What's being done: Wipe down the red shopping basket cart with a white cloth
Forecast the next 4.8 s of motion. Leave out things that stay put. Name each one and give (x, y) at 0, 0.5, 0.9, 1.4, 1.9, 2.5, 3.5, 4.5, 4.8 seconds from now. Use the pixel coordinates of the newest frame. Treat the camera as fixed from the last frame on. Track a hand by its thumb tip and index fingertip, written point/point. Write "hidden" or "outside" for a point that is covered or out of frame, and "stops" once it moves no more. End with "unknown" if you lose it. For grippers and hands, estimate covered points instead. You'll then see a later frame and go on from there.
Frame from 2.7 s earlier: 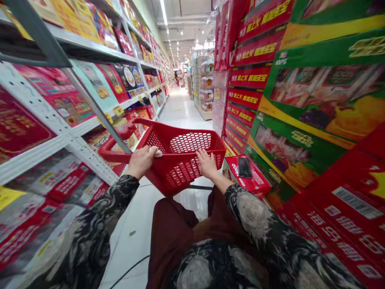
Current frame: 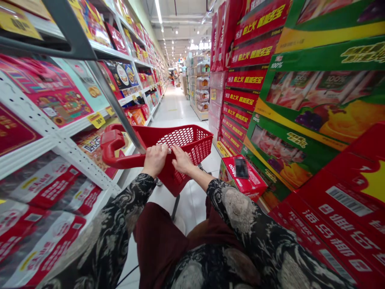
red shopping basket cart: (171, 151) (177, 148) (182, 148) (182, 150) (182, 149) stops
white cloth: (165, 148) (179, 144) (191, 145) (195, 147) (177, 142) (192, 157) (171, 96) (188, 149) (190, 144)
left hand: (164, 151)/(165, 148) (181, 150)/(182, 145) (190, 148)/(191, 142) (172, 151)/(172, 140) (172, 150)/(167, 148) (182, 145)/(180, 144) (180, 148)/(176, 130) (177, 154)/(175, 131) (179, 154)/(176, 131)
right hand: (174, 161)/(170, 147) (185, 156)/(181, 145) (190, 150)/(185, 146) (197, 147)/(199, 141) (178, 150)/(176, 142) (193, 161)/(191, 156) (178, 110)/(169, 94) (188, 161)/(188, 149) (189, 156)/(190, 145)

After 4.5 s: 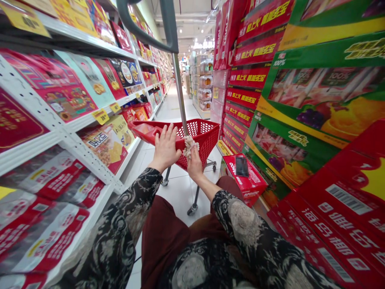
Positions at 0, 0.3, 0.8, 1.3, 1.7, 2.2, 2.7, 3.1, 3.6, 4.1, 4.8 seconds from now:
white cloth: (189, 145) (191, 140) (187, 153) (197, 141) (190, 137) (192, 138) (197, 144) (197, 145) (194, 139) (192, 136) (204, 145)
left hand: (179, 149)/(177, 126) (180, 149)/(178, 127) (181, 149)/(181, 131) (182, 150)/(182, 132) (181, 150)/(181, 131) (181, 150)/(181, 131) (180, 151)/(182, 131) (180, 151)/(182, 130) (180, 151)/(181, 130) (169, 148)/(170, 139) (188, 144)/(185, 135)
right hand: (189, 157)/(189, 146) (190, 152)/(192, 142) (191, 161)/(185, 156) (199, 147)/(203, 136) (185, 151)/(185, 136) (189, 150)/(192, 134) (192, 155)/(195, 140) (190, 157)/(192, 143) (188, 151)/(189, 136) (186, 150)/(187, 134) (198, 152)/(202, 141)

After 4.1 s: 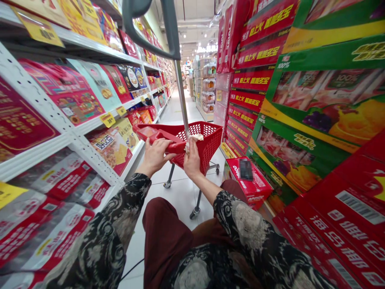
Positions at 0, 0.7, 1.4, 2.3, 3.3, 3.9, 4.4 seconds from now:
red shopping basket cart: (188, 146) (186, 143) (183, 145) stops
white cloth: (194, 140) (207, 148) (208, 147) (191, 130) (188, 129) (187, 134) (195, 132)
left hand: (172, 151)/(173, 143) (191, 147)/(187, 139) (193, 146)/(190, 135) (178, 147)/(172, 132) (181, 150)/(176, 133) stops
right hand: (188, 153)/(190, 137) (201, 155)/(205, 144) (212, 147)/(214, 136) (189, 143)/(182, 135) (188, 134)/(187, 122) (188, 141)/(183, 133) (199, 139)/(192, 131)

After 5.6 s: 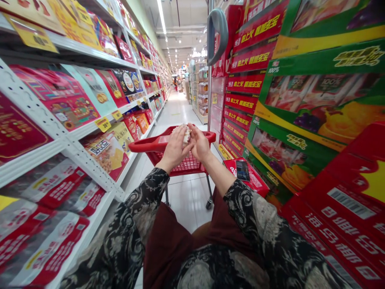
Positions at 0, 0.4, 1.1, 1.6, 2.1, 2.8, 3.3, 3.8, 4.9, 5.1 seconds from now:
white cloth: (186, 135) (166, 132) (165, 138) (176, 137) (182, 136) (164, 137) (153, 140) (164, 134) (183, 134) (173, 134)
left hand: (192, 144)/(188, 127) (163, 137)/(167, 126) (167, 138)/(168, 135) (176, 140)/(179, 135) (183, 140)/(186, 135) (166, 141)/(169, 136) (156, 141)/(159, 138) (170, 141)/(171, 133) (184, 142)/(192, 134) (172, 140)/(179, 132)
right hand: (194, 126)/(185, 121) (183, 133)/(179, 125) (189, 145)/(188, 133) (191, 146)/(189, 133) (192, 146)/(190, 133) (191, 149)/(188, 136) (193, 149)/(190, 135) stops

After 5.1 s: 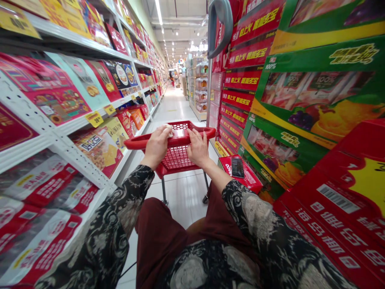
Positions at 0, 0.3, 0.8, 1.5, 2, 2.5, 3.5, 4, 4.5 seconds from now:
white cloth: (167, 130) (176, 130) (174, 134) (185, 133) (184, 130) (185, 131) (199, 131) (199, 131) (201, 127)
left hand: (166, 136)/(173, 128) (177, 138)/(184, 129) (174, 146)/(170, 128) (173, 146)/(168, 133) (172, 149)/(167, 133) (171, 148)/(167, 133) (170, 149)/(165, 133) (169, 149)/(165, 134) (160, 147)/(154, 137)
right hand: (190, 147)/(187, 130) (190, 146)/(186, 130) (170, 141)/(170, 129) (183, 141)/(184, 129) (190, 137)/(184, 124) (190, 141)/(183, 133) (198, 137)/(193, 132) (201, 137)/(196, 132) (202, 134)/(197, 127)

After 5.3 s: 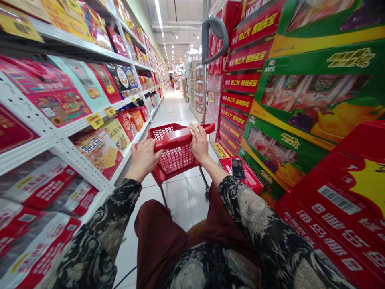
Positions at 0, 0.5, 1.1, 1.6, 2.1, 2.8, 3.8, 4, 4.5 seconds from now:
red shopping basket cart: (174, 149) (175, 150) (175, 151) (173, 150) (171, 150) (176, 147) (175, 140) stops
white cloth: (194, 128) (179, 130) (181, 130) (179, 136) (186, 136) (184, 139) (181, 136) (177, 137) (186, 142)
left hand: (161, 149)/(157, 140) (164, 147)/(163, 143) (170, 148)/(166, 146) (177, 150)/(173, 140) (188, 152)/(185, 138) (184, 147)/(184, 136) (184, 138)/(184, 135) (180, 137)/(182, 135) (182, 141)/(183, 137)
right hand: (194, 136)/(190, 128) (183, 138)/(179, 130) (184, 136)/(179, 130) (183, 142)/(176, 138) (191, 137)/(185, 132) (185, 140)/(182, 138) (177, 133)/(180, 121) (178, 136)/(180, 124) (192, 132)/(191, 124)

